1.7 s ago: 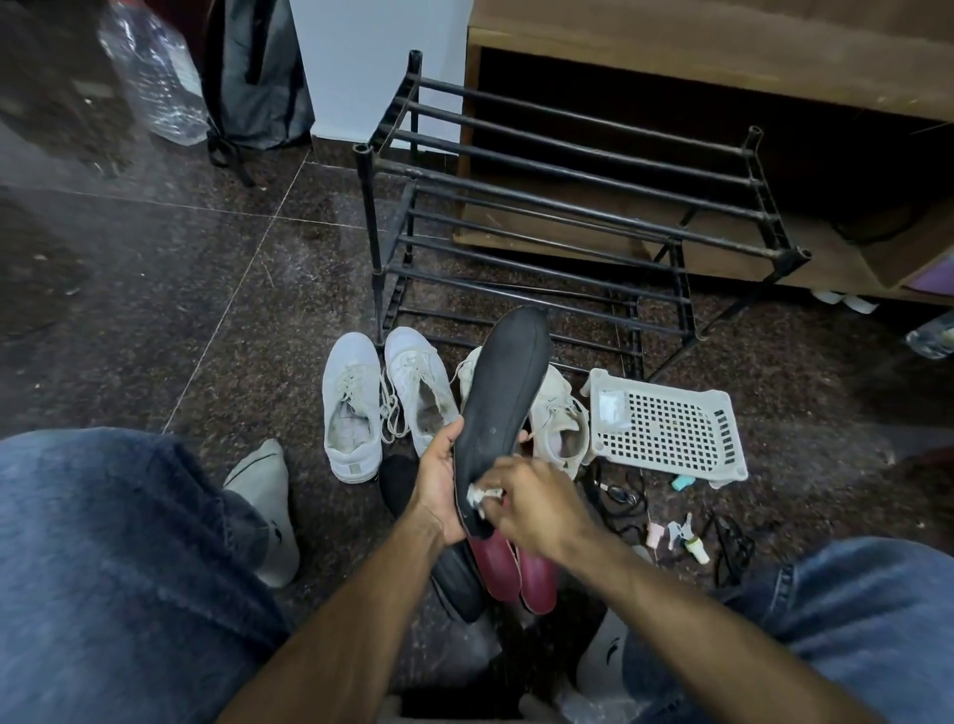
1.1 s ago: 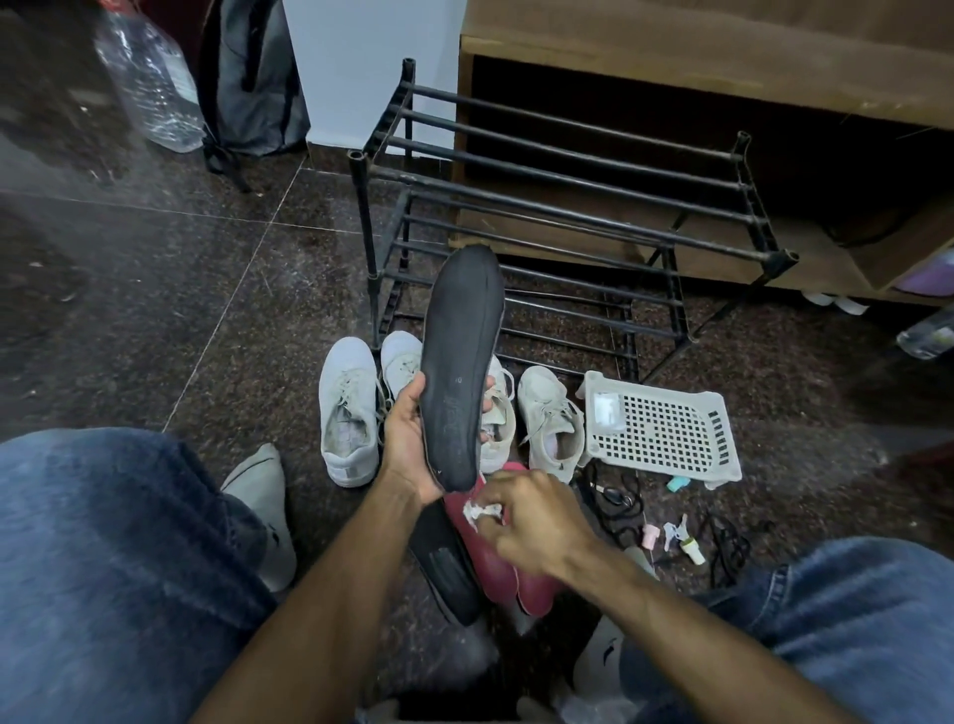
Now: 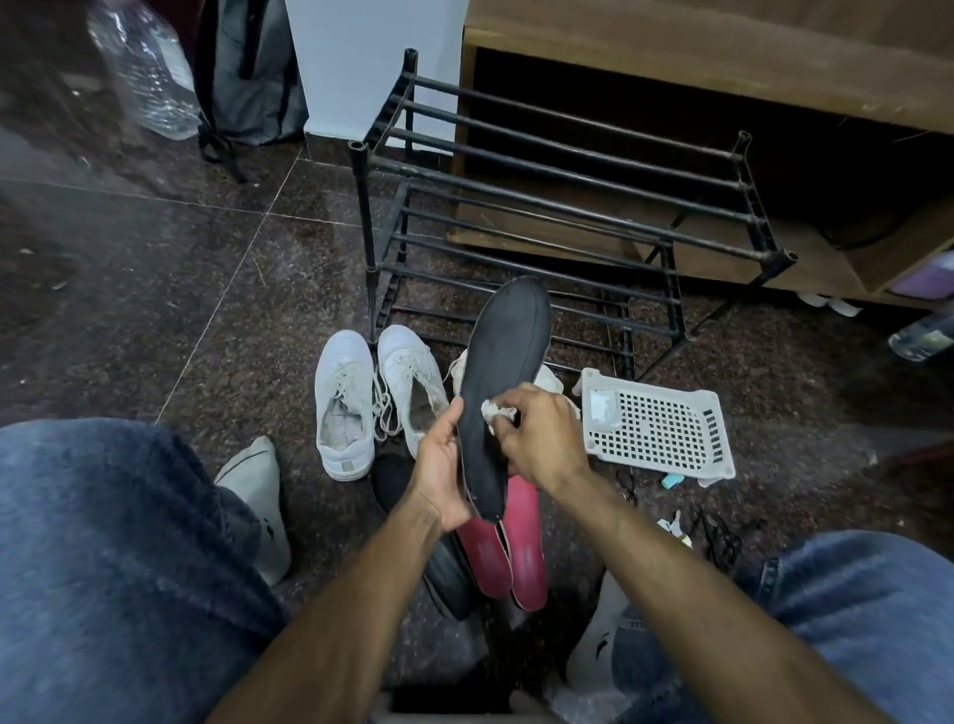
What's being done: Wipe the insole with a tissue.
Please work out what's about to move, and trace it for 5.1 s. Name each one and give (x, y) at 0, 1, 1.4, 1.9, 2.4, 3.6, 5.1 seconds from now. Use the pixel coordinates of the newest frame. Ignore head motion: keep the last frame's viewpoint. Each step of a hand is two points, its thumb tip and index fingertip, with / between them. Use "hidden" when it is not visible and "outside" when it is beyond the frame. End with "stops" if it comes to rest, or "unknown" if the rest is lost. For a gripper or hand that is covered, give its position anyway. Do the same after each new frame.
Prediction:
black insole: (496, 387) (494, 390) (486, 394) (486, 390) (496, 391) (500, 410) (485, 391)
crumpled white tissue: (496, 412) (474, 445) (507, 418) (473, 455) (487, 426) (497, 404) (489, 448)
right hand: (497, 412)/(491, 396) (475, 447)/(465, 433) (517, 433)/(506, 415) (477, 458)/(473, 435) (493, 415)/(492, 420) (498, 399)/(501, 405) (489, 440)/(492, 408)

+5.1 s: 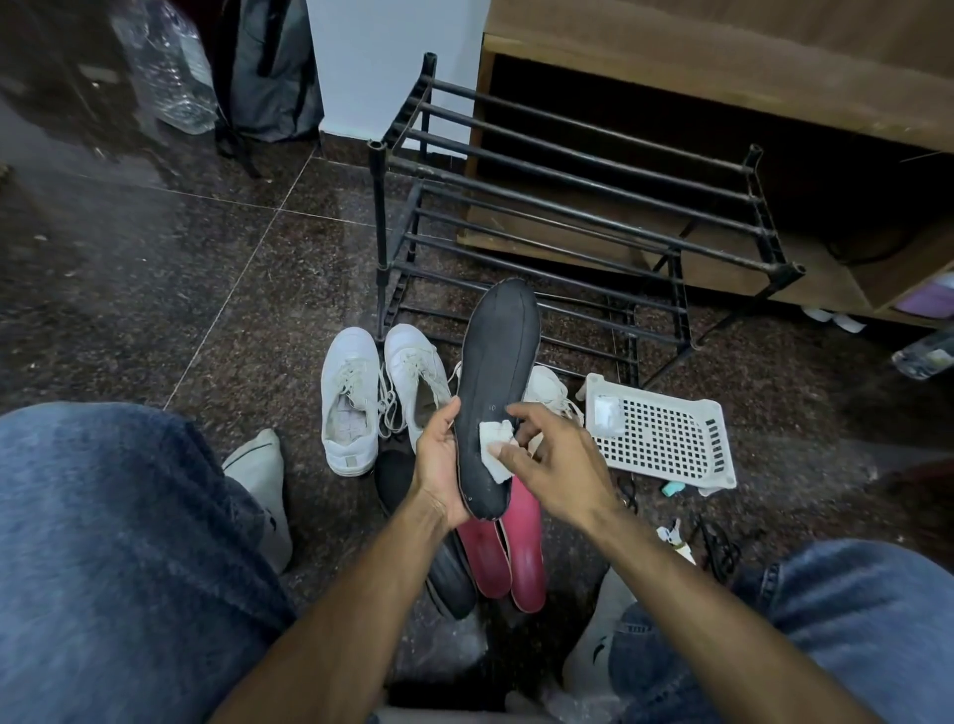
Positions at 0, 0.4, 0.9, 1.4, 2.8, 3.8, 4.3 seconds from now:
black insole: (493, 391) (497, 390) (482, 392) (501, 412) (497, 400) (502, 400) (493, 399)
crumpled white tissue: (496, 448) (482, 453) (471, 451) (506, 381) (497, 421) (486, 450) (475, 442)
left hand: (466, 401)/(515, 409) (467, 404)/(517, 411) (456, 393)/(517, 412) (486, 401)/(532, 426) (478, 405)/(522, 424) (474, 402)/(524, 421) (468, 401)/(520, 422)
right hand: (497, 439)/(500, 408) (489, 450)/(499, 452) (483, 478)/(466, 449) (508, 391)/(499, 382) (503, 420)/(505, 431) (495, 455)/(504, 467) (480, 443)/(488, 450)

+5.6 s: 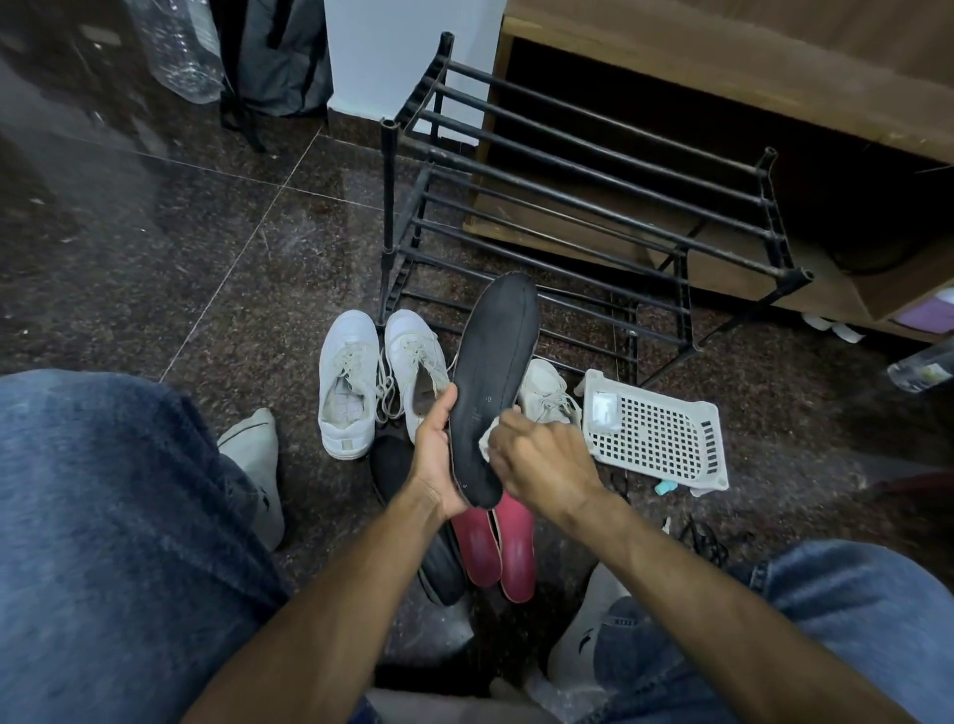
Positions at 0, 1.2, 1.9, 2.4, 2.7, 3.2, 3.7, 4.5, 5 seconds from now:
black insole: (487, 384) (506, 418) (485, 457) (487, 464) (493, 457) (477, 454) (490, 451) (455, 418) (473, 381)
crumpled white tissue: (487, 439) (472, 452) (477, 430) (483, 422) (526, 356) (488, 426) (526, 343) (458, 479) (478, 429)
left hand: (463, 387)/(515, 410) (465, 386)/(501, 392) (469, 378)/(522, 405) (483, 391)/(526, 420) (496, 407)/(530, 423) (474, 395)/(511, 410) (482, 395)/(525, 415) (434, 369)/(482, 381) (460, 374)/(511, 397)
right hand: (503, 465)/(516, 463) (479, 454)/(468, 450) (482, 436)/(468, 424) (487, 431)/(473, 421) (529, 362)/(523, 362) (490, 430)/(495, 432) (531, 343)/(528, 344) (463, 490)/(453, 486) (477, 427)/(474, 418)

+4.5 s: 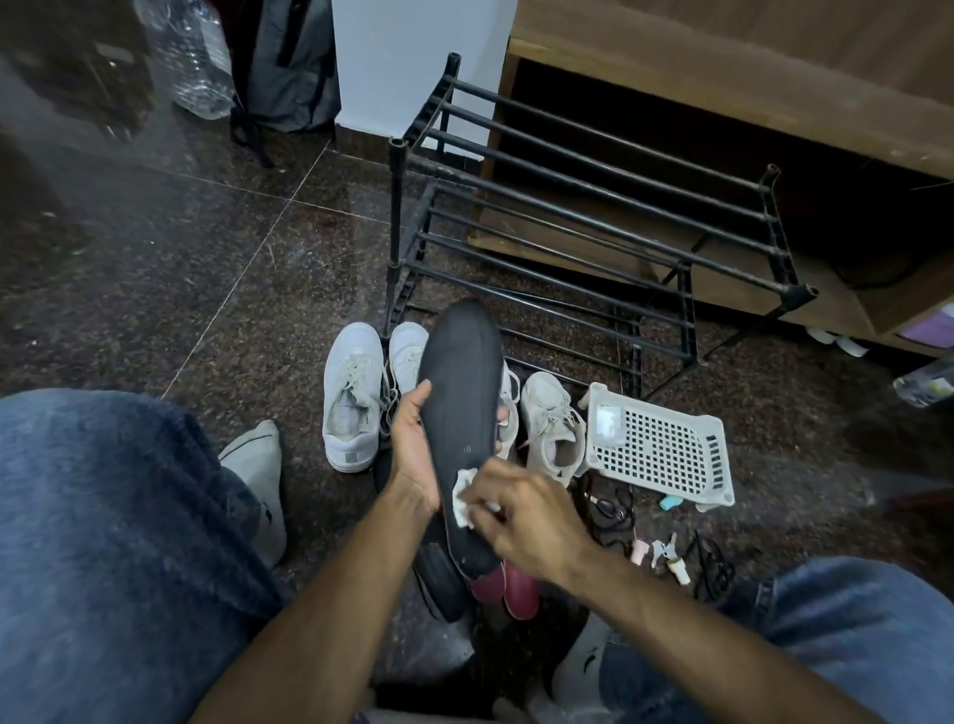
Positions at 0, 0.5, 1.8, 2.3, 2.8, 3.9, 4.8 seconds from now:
black insole: (461, 433) (479, 396) (489, 381) (480, 380) (499, 379) (481, 382) (473, 388)
crumpled white tissue: (464, 496) (484, 444) (484, 418) (476, 432) (478, 412) (475, 479) (472, 480)
left hand: (440, 384)/(488, 396) (466, 389)/(517, 413) (466, 398)/(512, 405) (454, 394)/(503, 404) (471, 404)/(518, 416) (451, 396)/(505, 409) (449, 402)/(504, 413)
right hand: (468, 507)/(458, 503) (483, 442)/(480, 434) (482, 408)/(479, 404) (504, 424)/(488, 398) (481, 405)/(473, 402) (491, 484)/(483, 494) (487, 481)/(484, 495)

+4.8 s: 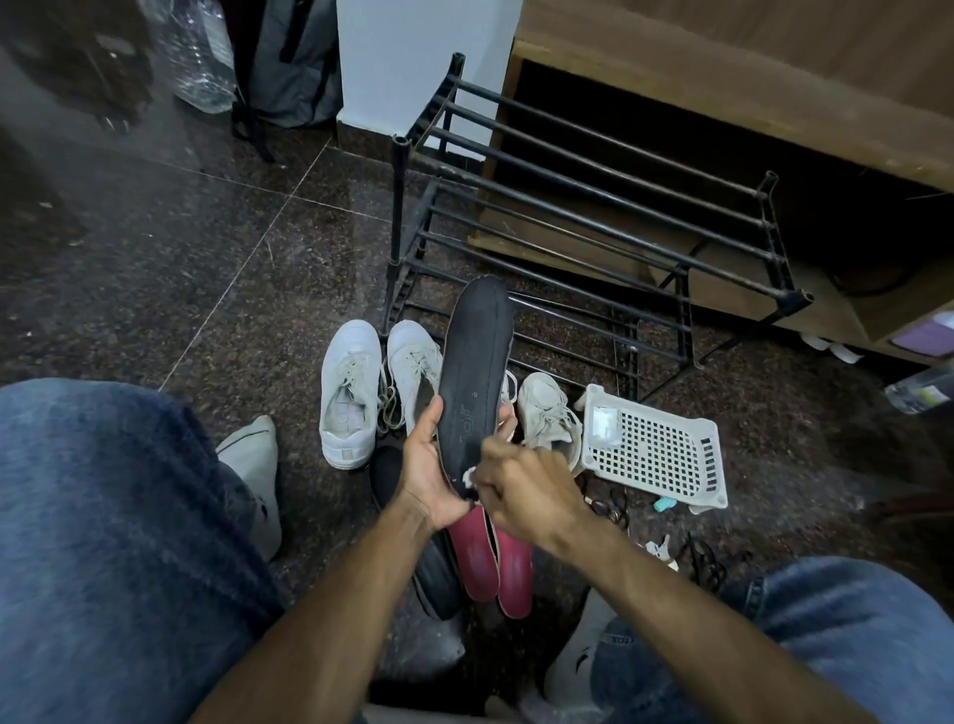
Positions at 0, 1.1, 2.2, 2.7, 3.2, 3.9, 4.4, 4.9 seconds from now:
black insole: (473, 387) (484, 394) (449, 375) (460, 389) (491, 423) (488, 459) (492, 492) (489, 489)
crumpled white tissue: (470, 478) (478, 440) (525, 513) (454, 469) (496, 399) (486, 410) (506, 358) (521, 381)
left hand: (448, 400)/(503, 412) (457, 409)/(508, 424) (423, 394)/(483, 400) (433, 395)/(487, 400) (480, 416)/(512, 413) (482, 418)/(506, 420) (483, 403)/(533, 427) (476, 406)/(527, 430)
right hand: (485, 478)/(481, 492) (490, 446)/(494, 451) (515, 502)/(508, 502) (460, 490)/(443, 467) (505, 404)/(491, 396) (496, 412)/(482, 405) (512, 355)/(505, 344) (528, 379)/(519, 370)

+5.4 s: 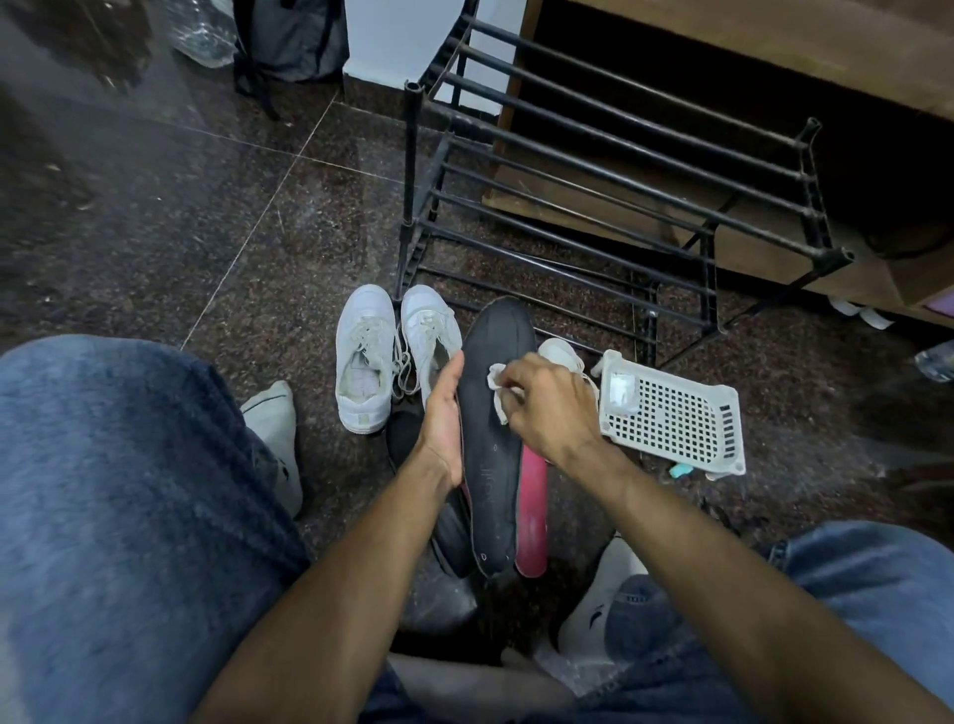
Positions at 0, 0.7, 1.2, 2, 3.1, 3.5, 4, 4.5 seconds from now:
black insole: (489, 436) (414, 489) (382, 504) (368, 499) stops
black insole: (450, 519) (450, 519) (450, 519) (443, 422) (481, 477) (449, 464) (478, 446) (482, 461)
crumpled white tissue: (498, 388) (495, 451) (488, 510) (490, 538) (472, 467) (470, 460) (473, 448) (489, 423)
left hand: (469, 357)/(517, 370) (402, 431)/(428, 445) (353, 472)/(348, 477) (428, 512)/(423, 522) (451, 410)/(495, 426) (442, 407)/(493, 418) (457, 404)/(499, 411) (467, 410)/(510, 422)
right hand: (502, 387)/(495, 378) (501, 450)/(498, 444) (493, 510)/(483, 509) (491, 536)/(486, 537) (484, 467)/(489, 459) (483, 451)/(470, 443) (482, 457)/(471, 460) (494, 421)/(488, 423)

